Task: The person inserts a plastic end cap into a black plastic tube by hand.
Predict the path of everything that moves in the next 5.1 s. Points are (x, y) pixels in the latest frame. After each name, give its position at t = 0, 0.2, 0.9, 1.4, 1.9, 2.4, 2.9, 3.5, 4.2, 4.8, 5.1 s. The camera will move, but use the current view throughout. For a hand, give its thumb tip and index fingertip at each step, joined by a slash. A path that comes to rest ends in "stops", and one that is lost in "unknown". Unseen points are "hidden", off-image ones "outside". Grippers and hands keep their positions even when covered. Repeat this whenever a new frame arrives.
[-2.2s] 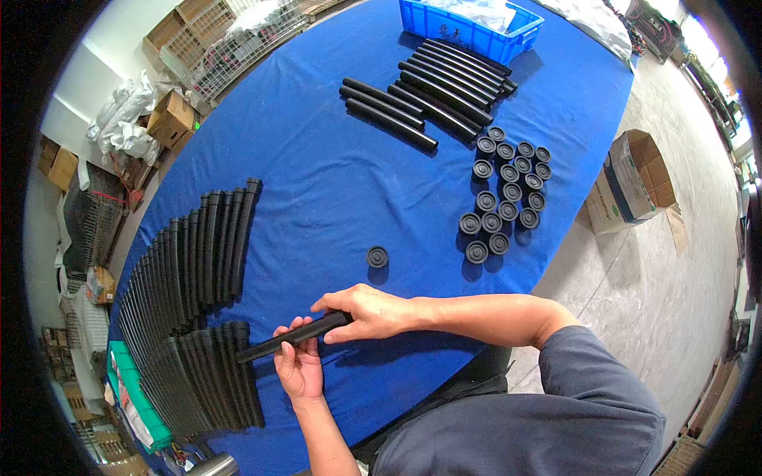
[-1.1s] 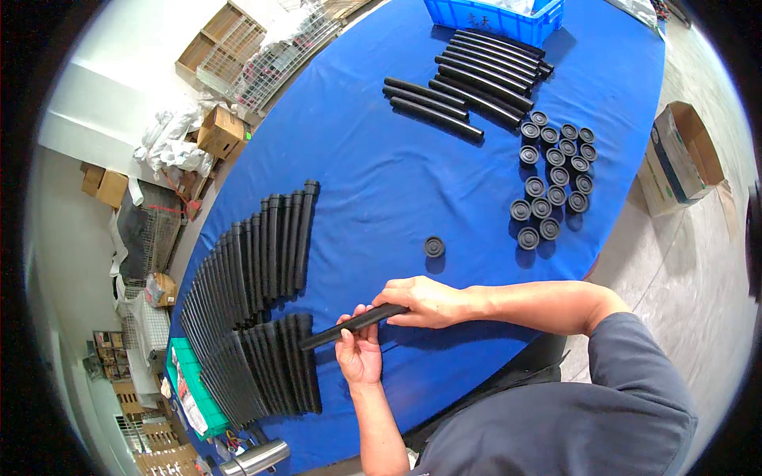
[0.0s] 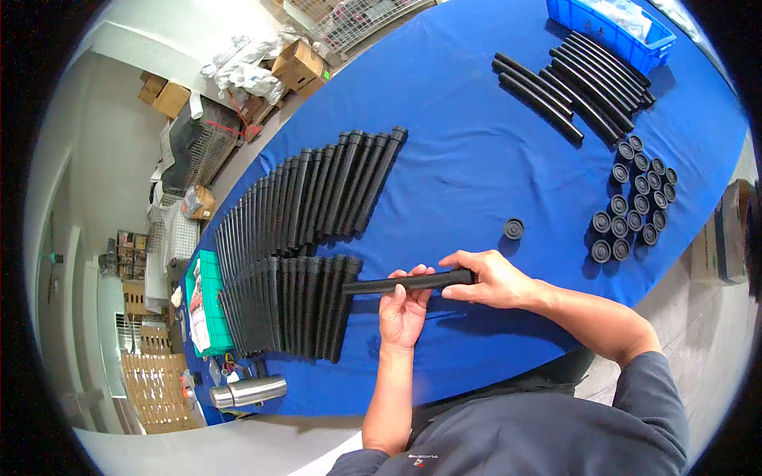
left hand: (400, 286)/(405, 272) (402, 287)/(407, 271) (395, 288)/(400, 271) (391, 288)/(397, 271) (396, 286)/(400, 271) (405, 288)/(407, 272) (414, 285)/(415, 271) (406, 275)/(416, 262) stops
right hand: (456, 294)/(449, 276) (456, 293)/(447, 269) (448, 292)/(442, 273) (448, 295)/(439, 275) (447, 294)/(437, 272) (456, 296)/(446, 278) (460, 293)/(452, 272) (465, 282)/(456, 261) (464, 288)/(458, 269) (465, 286)/(457, 261) (465, 290)/(453, 263)

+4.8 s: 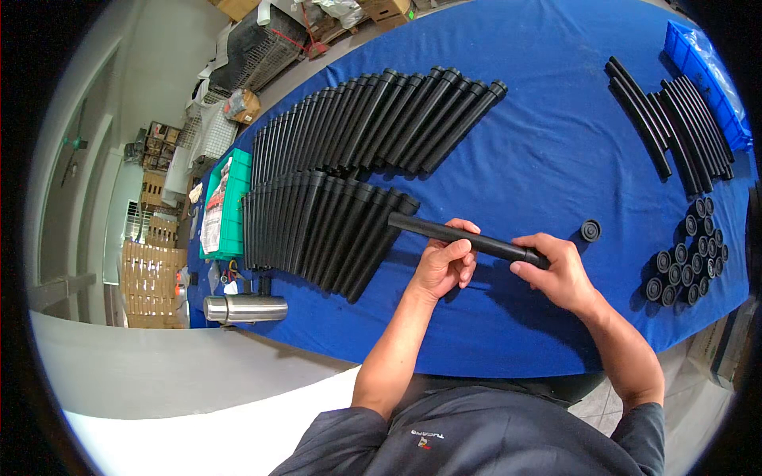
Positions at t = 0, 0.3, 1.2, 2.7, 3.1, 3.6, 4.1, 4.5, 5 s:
left hand: (465, 239)/(473, 226) (464, 237)/(473, 228) (463, 237)/(472, 226) (466, 239)/(473, 226) (466, 238)/(474, 224) (456, 240)/(462, 222) (455, 241)/(461, 224) (450, 234)/(459, 219) (447, 227)/(460, 212)
right hand: (517, 268)/(517, 239) (515, 272)/(514, 240) (515, 271)/(515, 243) (516, 260)/(518, 233) (519, 264)/(518, 236) (509, 269)/(508, 243) (508, 270)/(507, 254) (512, 267)/(515, 239) (514, 263)/(515, 239)

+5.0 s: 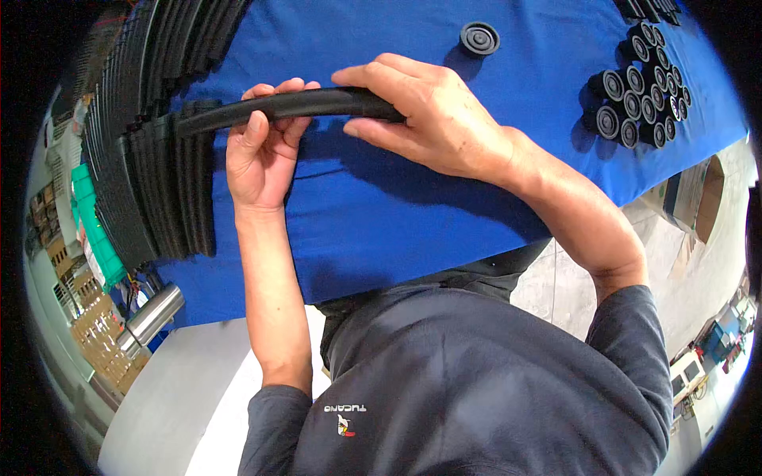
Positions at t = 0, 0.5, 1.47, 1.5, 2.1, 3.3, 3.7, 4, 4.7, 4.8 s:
right hand: (364, 121)/(353, 87) (364, 123)/(347, 87) (363, 122)/(357, 87) (364, 122)/(358, 89) (365, 117)/(357, 84) (365, 120)/(355, 90) (361, 121)/(347, 86) (366, 112)/(354, 70) (369, 116)/(354, 83) (366, 118)/(350, 80)

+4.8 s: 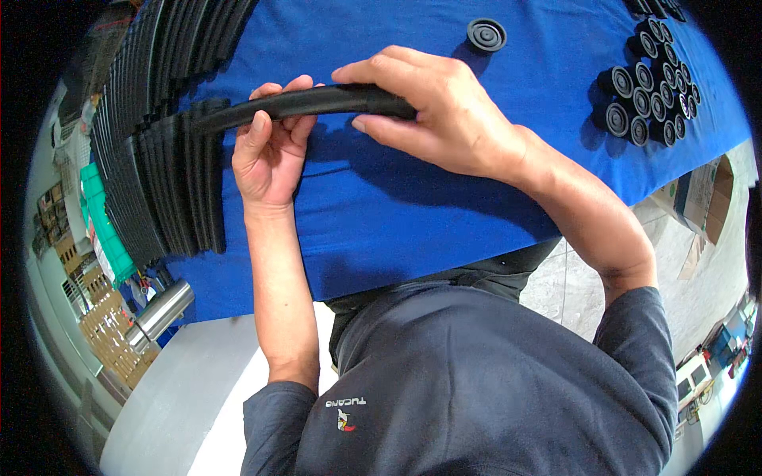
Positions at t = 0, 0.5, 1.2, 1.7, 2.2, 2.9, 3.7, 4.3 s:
left hand: (250, 116)/(272, 82) (255, 116)/(275, 81) (257, 115)/(275, 83) (254, 114)/(273, 82) (257, 113)/(275, 83) (255, 116)/(272, 81) (259, 115)/(281, 81) (266, 118)/(278, 86)

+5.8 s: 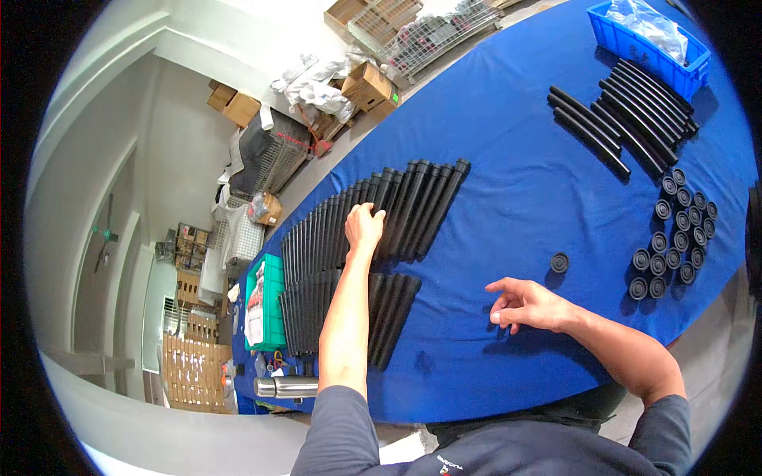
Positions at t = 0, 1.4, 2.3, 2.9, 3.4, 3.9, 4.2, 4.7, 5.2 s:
black plastic tube without cap: (594, 140) (594, 140) (551, 164) (461, 298) (461, 319) (462, 317) (463, 316) (481, 331) (484, 330)
left hand: (382, 211)/(370, 203) (565, 178)/(598, 157) (539, 174)/(548, 165) (455, 307)/(452, 268) (462, 329)/(453, 293) (465, 330)/(452, 293) (460, 330)/(450, 302) (462, 343)/(461, 325) (464, 344)/(454, 327)
right hand: (492, 317)/(487, 291) (483, 337)/(479, 331) (481, 336)/(474, 329) (485, 340)/(489, 341) (495, 342)/(499, 344) (492, 342)/(495, 343) (491, 342)/(493, 343) (491, 353)/(460, 305) (486, 353)/(463, 326)

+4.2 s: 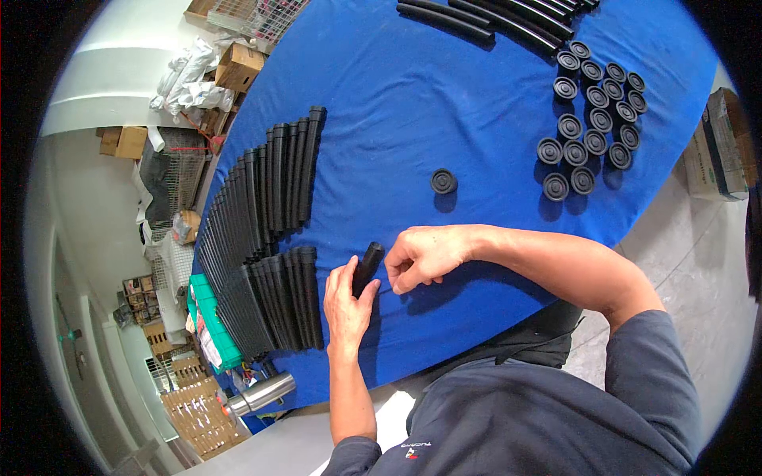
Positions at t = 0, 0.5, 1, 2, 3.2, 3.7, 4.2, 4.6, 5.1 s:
black plastic tube without cap: (363, 273) (373, 289) (379, 286) (390, 287) (375, 278) (380, 290) (379, 291) (388, 286) (368, 238)
left hand: (376, 283)/(353, 258) (375, 300)/(366, 282) (382, 298)/(364, 284) (382, 302)/(381, 289) (380, 285)/(363, 268) (384, 301)/(371, 283) (386, 306)/(367, 284) (386, 303)/(379, 289) (368, 251)/(390, 233)
right hand: (400, 291)/(406, 290) (405, 303)/(354, 263) (398, 306)/(366, 283) (405, 305)/(377, 293) (402, 286)/(372, 269) (399, 304)/(365, 289) (400, 306)/(369, 296) (396, 305)/(382, 288) (392, 246)/(386, 225)

